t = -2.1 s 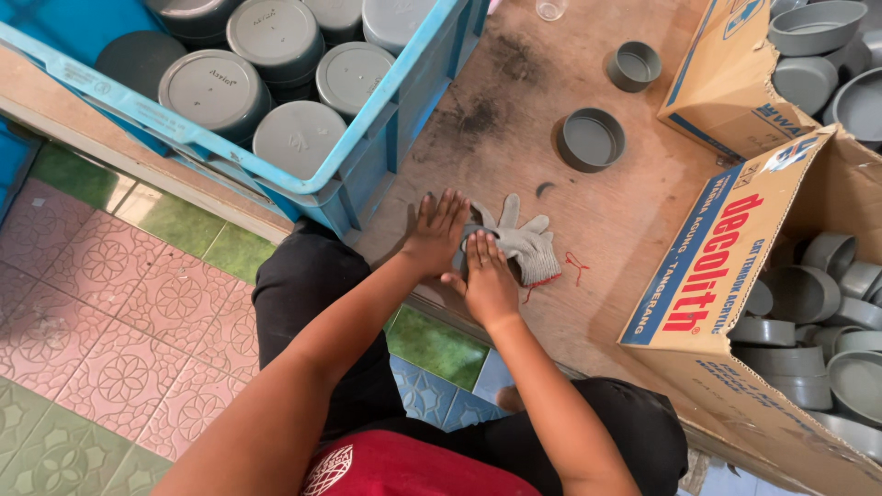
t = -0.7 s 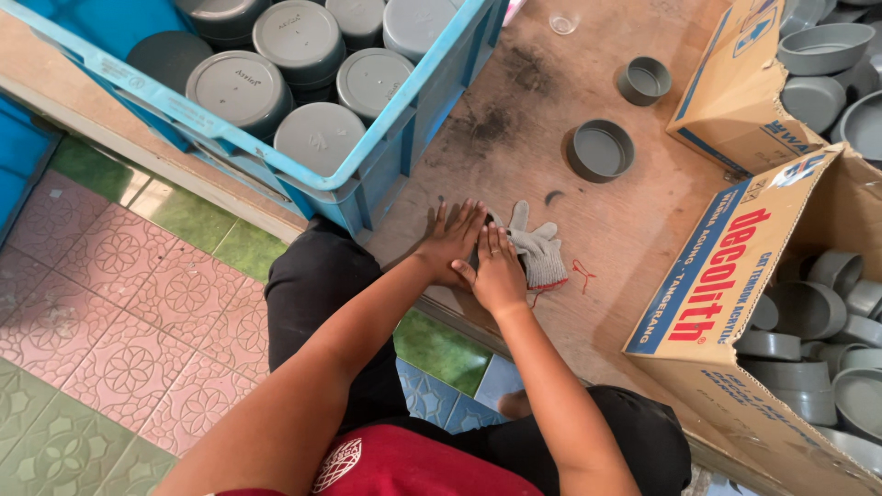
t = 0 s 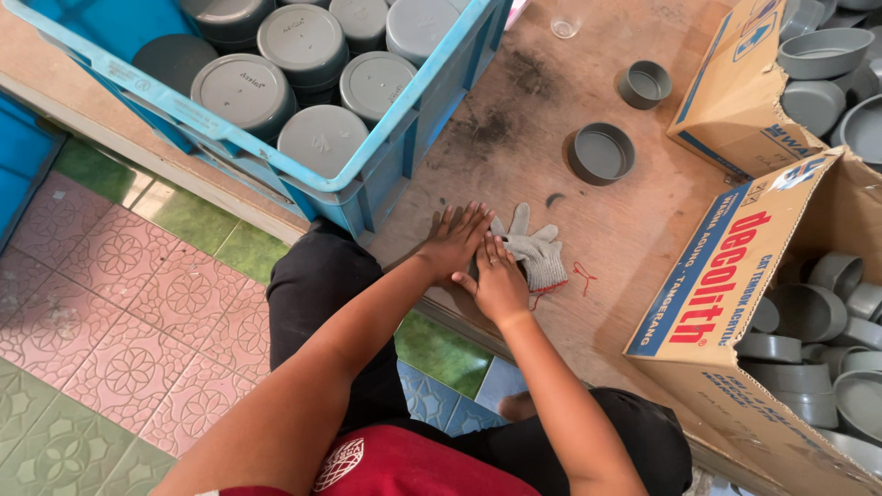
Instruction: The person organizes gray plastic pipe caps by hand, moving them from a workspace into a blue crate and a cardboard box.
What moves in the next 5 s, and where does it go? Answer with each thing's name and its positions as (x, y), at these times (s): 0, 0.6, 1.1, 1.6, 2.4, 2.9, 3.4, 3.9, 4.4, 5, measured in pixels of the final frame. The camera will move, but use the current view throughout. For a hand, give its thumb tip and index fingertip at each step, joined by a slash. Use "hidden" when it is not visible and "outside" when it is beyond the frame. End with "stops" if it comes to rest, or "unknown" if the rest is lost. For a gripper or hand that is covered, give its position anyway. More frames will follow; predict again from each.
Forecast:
left hand: (469, 278)/(490, 212) (474, 294)/(497, 213) (474, 281)/(490, 211) (475, 283)/(495, 209) (480, 284)/(495, 210) (479, 294)/(498, 212) (478, 292)/(489, 212) (476, 291)/(494, 211) (472, 288)/(494, 211) (474, 276)/(482, 209)

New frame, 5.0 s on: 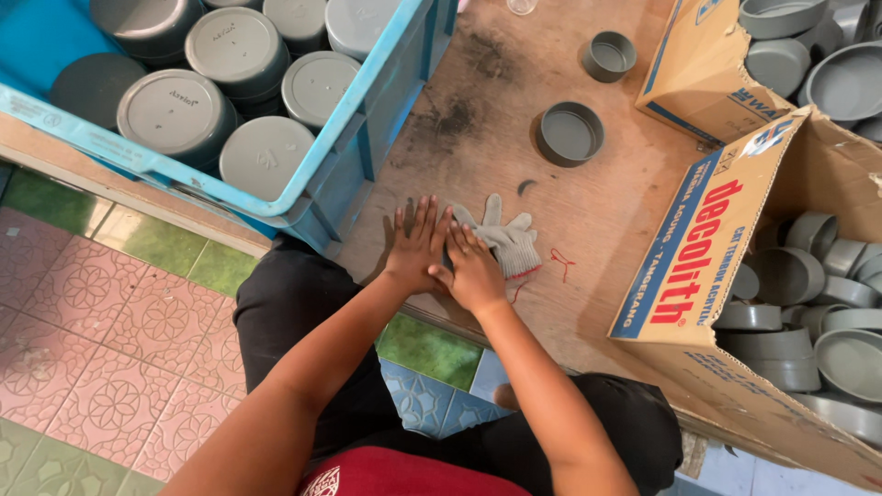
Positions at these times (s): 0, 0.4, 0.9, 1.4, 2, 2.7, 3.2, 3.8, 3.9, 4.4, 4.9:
left hand: (448, 278)/(448, 209) (445, 291)/(458, 210) (445, 277)/(445, 211) (440, 282)/(447, 208) (446, 294)/(453, 211) (445, 282)/(453, 211) (455, 296)/(453, 211) (454, 300)/(455, 212) (445, 288)/(454, 212) (454, 300)/(453, 212) (456, 304)/(457, 217)
right hand: (426, 269)/(447, 229) (428, 268)/(456, 230) (427, 286)/(452, 243) (428, 279)/(452, 235) (424, 286)/(452, 239) (430, 290)/(454, 244) (438, 282)/(462, 239) (431, 313)/(446, 261) (437, 286)/(456, 243) (438, 302)/(456, 254) (445, 293)/(469, 221)

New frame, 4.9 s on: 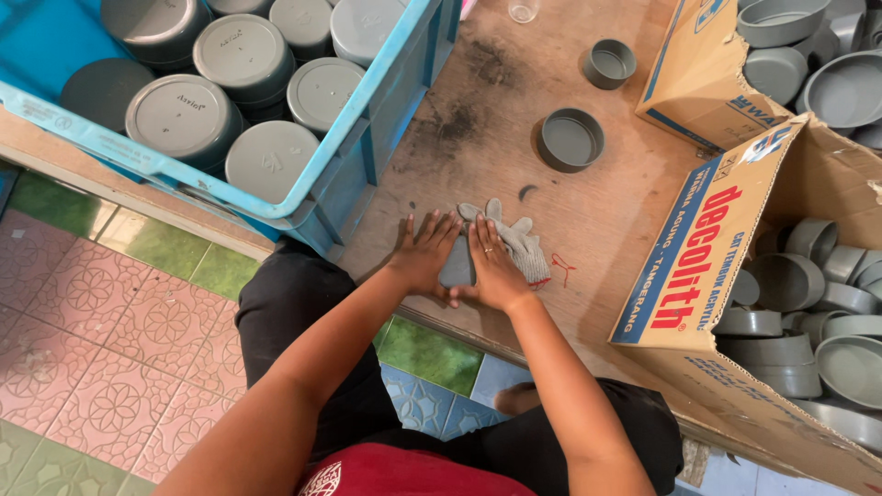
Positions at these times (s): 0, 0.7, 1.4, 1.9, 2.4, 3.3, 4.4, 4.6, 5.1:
gray plastic pipe cap: (459, 260) (458, 265) (457, 263) (462, 217) (374, 33) outside outside stops
left hand: (459, 308)/(459, 222) (451, 307)/(462, 227) (446, 306)/(457, 228) (458, 275)/(458, 175) (384, 107)/outside outside outside outside outside
right hand: (447, 297)/(472, 226) (452, 311)/(469, 226) (452, 311)/(468, 228) (476, 279)/(465, 170) (399, 119)/outside outside outside outside outside

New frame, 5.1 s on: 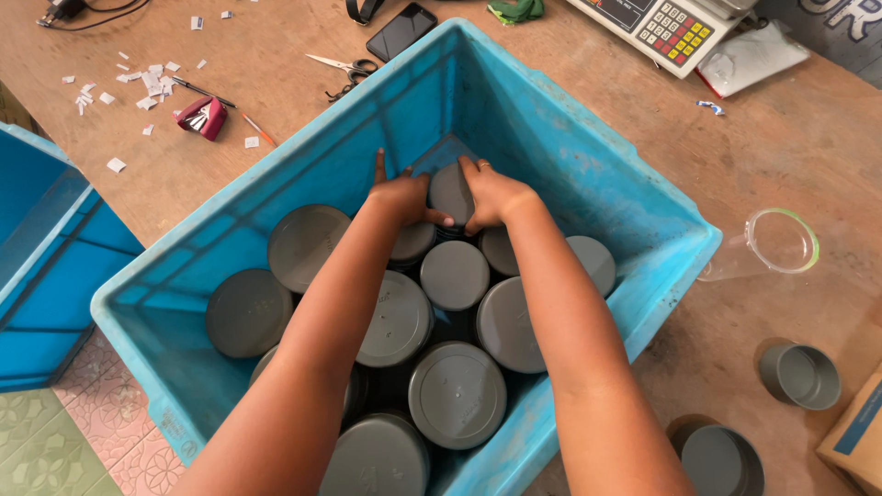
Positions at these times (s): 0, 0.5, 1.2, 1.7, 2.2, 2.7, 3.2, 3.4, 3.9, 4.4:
left hand: (456, 224)/(426, 177) (462, 237)/(457, 149) (475, 278)/(486, 167) (502, 465)/(536, 378) outside outside outside outside outside outside
right hand: (465, 238)/(464, 157) (456, 241)/(465, 151) (472, 287)/(491, 179) (519, 494)/(539, 387) outside outside outside outside outside outside

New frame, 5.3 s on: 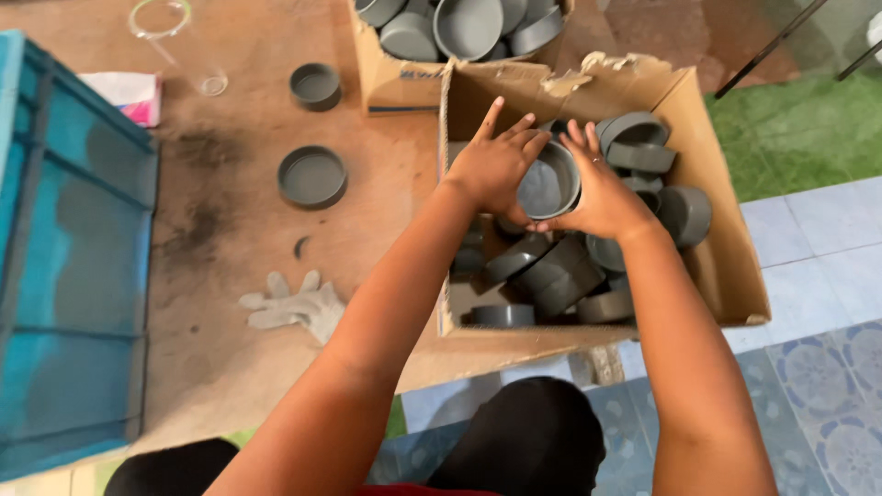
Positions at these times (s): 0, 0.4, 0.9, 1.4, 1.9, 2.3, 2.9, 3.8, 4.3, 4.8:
gray plastic pipe cap: (543, 180) (430, 249) (284, 332) (286, 354) (273, 354) stops
white knit work glove: (300, 306) (300, 306) (300, 306) (300, 306) (280, 296) (284, 293) (295, 305) (308, 309) stops
left hand: (533, 232)/(546, 136) (424, 303)/(430, 195) (295, 376)/(274, 293) (296, 398)/(270, 323) (291, 398)/(265, 320) (292, 388)/(250, 316) (302, 380)/(249, 308) (272, 372)/(250, 311) (264, 360)/(251, 311) (257, 359)/(252, 311)
right hand: (538, 236)/(562, 139) (427, 312)/(439, 188) (300, 381)/(282, 285) (326, 379)/(289, 308) (291, 311)/(270, 311) (293, 298)/(282, 290) (277, 357)/(269, 344) (254, 390)/(274, 352) (245, 397)/(271, 368) (252, 380)/(282, 336)

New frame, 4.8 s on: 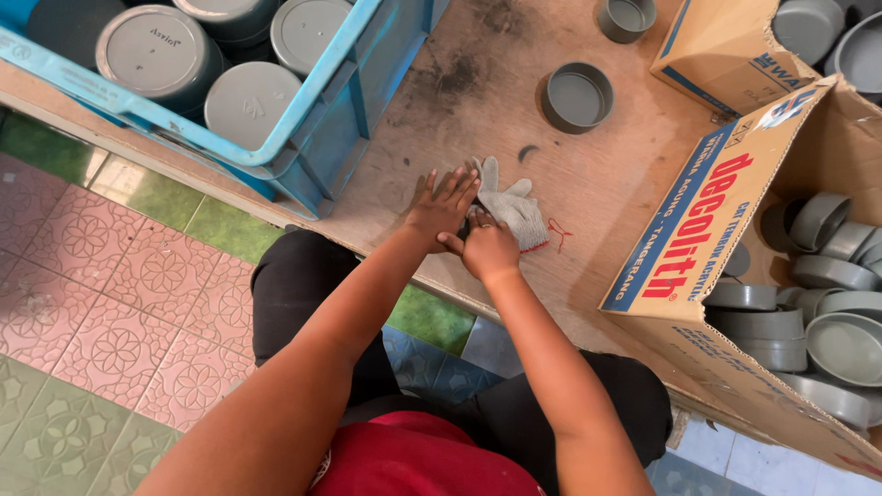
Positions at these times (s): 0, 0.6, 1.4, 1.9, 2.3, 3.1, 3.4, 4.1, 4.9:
left hand: (454, 220)/(479, 179) (457, 219)/(477, 184) (459, 227)/(476, 185) (463, 245)/(475, 185) (463, 237)/(479, 183) (463, 225)/(480, 184) (464, 233)/(478, 185) (461, 246)/(478, 186) (462, 250)/(477, 188)
right hand: (443, 235)/(472, 215) (444, 249)/(475, 233) (439, 241)/(476, 222) (442, 256)/(462, 216) (444, 251)/(477, 241) (450, 240)/(462, 235) (448, 234)/(465, 231) (450, 245)/(461, 235) (441, 244)/(460, 220)

